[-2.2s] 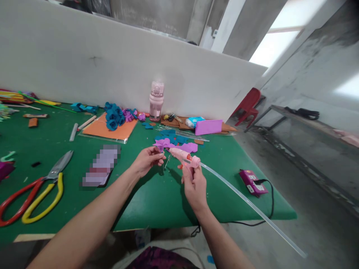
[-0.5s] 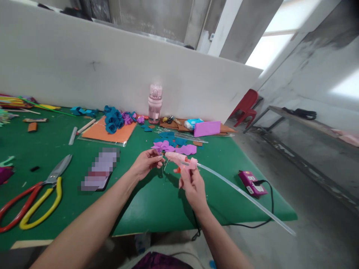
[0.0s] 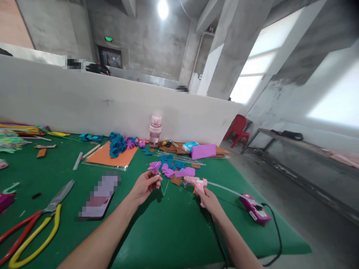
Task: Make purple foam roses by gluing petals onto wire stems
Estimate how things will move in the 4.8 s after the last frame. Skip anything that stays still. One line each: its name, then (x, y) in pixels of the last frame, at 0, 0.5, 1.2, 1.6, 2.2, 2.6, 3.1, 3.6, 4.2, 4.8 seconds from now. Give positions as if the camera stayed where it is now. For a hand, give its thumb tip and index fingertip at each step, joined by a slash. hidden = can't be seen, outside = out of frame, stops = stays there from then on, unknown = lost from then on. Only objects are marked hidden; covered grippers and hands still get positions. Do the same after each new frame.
pink hot glue gun: (197, 183) (195, 188) (195, 192) stops
purple foam rose on wire stem: (155, 167) (154, 167) (147, 165) (156, 161) (160, 165) (161, 166) stops
left hand: (160, 176)/(158, 175) (160, 177)/(157, 176) (155, 174)/(151, 172) (164, 169)/(159, 168) (165, 175)/(161, 173) (165, 176)/(162, 175) (161, 178)/(160, 176) (162, 179)/(161, 177) (163, 181)/(162, 179) (163, 177)/(161, 176)
right hand: (196, 187)/(197, 194) (194, 193)/(198, 199) (163, 169)/(159, 170) (171, 166)/(166, 166) (166, 168)/(163, 169) (165, 169)/(166, 168) (167, 172)/(163, 169) (167, 171)/(163, 170) (167, 170)/(165, 171) (164, 170)/(162, 171)

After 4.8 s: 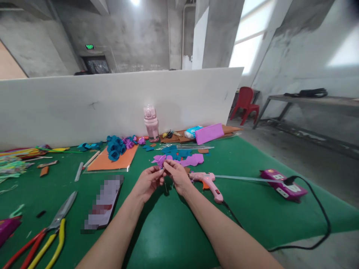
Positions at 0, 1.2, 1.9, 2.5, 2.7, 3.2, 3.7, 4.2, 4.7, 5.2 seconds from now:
left hand: (164, 171)/(162, 170) (166, 171)/(162, 171) (165, 170)/(161, 170) (166, 171)/(162, 170) (166, 171)/(163, 170) (167, 171)/(163, 170) (167, 171)/(162, 170) (167, 172)/(164, 170) (165, 169)/(161, 169) (157, 165)/(157, 164)
right hand: (163, 163)/(163, 165) (165, 161)/(164, 165) (166, 160)/(164, 162) (164, 163)/(162, 167) (162, 165)/(162, 165) (162, 166)/(163, 165) (163, 166)/(163, 164) (161, 168)/(164, 165) (174, 165)/(174, 165) (166, 161)/(167, 161)

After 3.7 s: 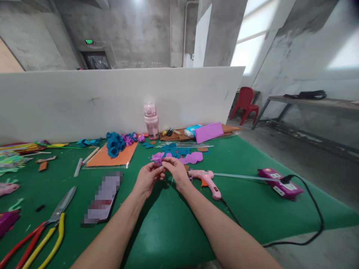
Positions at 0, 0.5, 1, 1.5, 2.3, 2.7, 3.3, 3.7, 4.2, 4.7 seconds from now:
purple foam rose on wire stem: (158, 158) (159, 158) (156, 157) (154, 156) (156, 156) (161, 157) (166, 160) stops
left hand: (166, 168)/(162, 167) (167, 169)/(163, 167) (165, 166)/(161, 165) (157, 162)/(157, 161) (155, 165)/(155, 167) (158, 166)/(158, 170) (160, 170)/(160, 174) stops
right hand: (162, 163)/(162, 161) (161, 164)/(164, 162) (174, 162)/(173, 162) (166, 158)/(167, 158) (162, 159)/(161, 164) (167, 158)/(166, 157) (170, 162)/(165, 161) (168, 160)/(166, 161) stops

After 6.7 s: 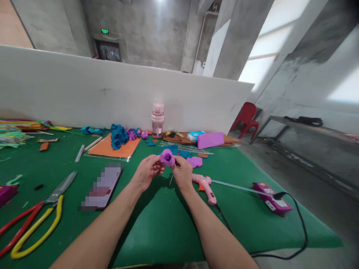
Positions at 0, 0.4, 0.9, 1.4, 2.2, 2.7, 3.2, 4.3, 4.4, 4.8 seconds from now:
left hand: (161, 156)/(162, 161) (163, 161)/(163, 165) (165, 163)/(162, 164) (163, 162)/(162, 163) (164, 161)/(163, 162) (158, 156)/(156, 157) (164, 158)/(162, 161) (161, 156)/(160, 158) (163, 158)/(161, 158) (163, 160)/(160, 158)

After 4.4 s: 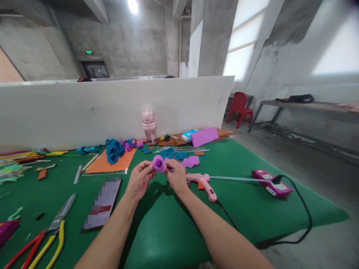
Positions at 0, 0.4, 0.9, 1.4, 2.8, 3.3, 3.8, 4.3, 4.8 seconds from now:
purple foam rose on wire stem: (159, 164) (160, 162) (161, 162) (161, 162) (160, 162) (162, 163) (163, 163) (152, 171) (140, 168)
left hand: (155, 165)/(154, 166) (155, 167)/(153, 166) (156, 167)/(153, 162) (156, 168)/(154, 162) (161, 174)/(160, 177) (161, 175)/(160, 179) (157, 175)/(156, 176) (156, 175)/(150, 171) (146, 172)/(145, 172)
right hand: (164, 165)/(159, 165) (161, 166)/(159, 166) (162, 166)/(161, 166) (164, 166)/(162, 165) (159, 168)/(158, 168) (161, 169)/(160, 172) (161, 168)/(158, 167) (154, 175)/(151, 171) (185, 166)/(183, 166)

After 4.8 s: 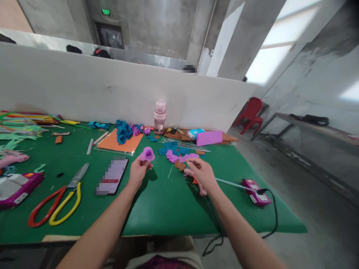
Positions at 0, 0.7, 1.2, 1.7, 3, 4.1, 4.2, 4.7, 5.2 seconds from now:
pink hot glue gun: (196, 178) (196, 178) (196, 178) (196, 178) (196, 176) (204, 183) (198, 187) (188, 189) (187, 191)
purple foam rose on wire stem: (148, 155) (149, 151) (149, 151) (152, 154) (166, 170) (168, 173) stops
purple foam petal: (182, 159) (176, 158) (174, 157) (169, 160) (164, 189) stops
left hand: (153, 159)/(151, 159) (152, 159)/(152, 157) (152, 159)/(151, 158) (162, 165)/(160, 163) (166, 181)/(165, 182) (164, 185)/(164, 186) stops
right hand: (188, 162)/(186, 161) (178, 159)/(178, 160) (177, 153)/(177, 155) (174, 162)/(176, 163) (194, 179)/(193, 178) (202, 189)/(196, 192) (195, 192)/(193, 199) (186, 198)/(184, 194) (184, 199)/(182, 195)

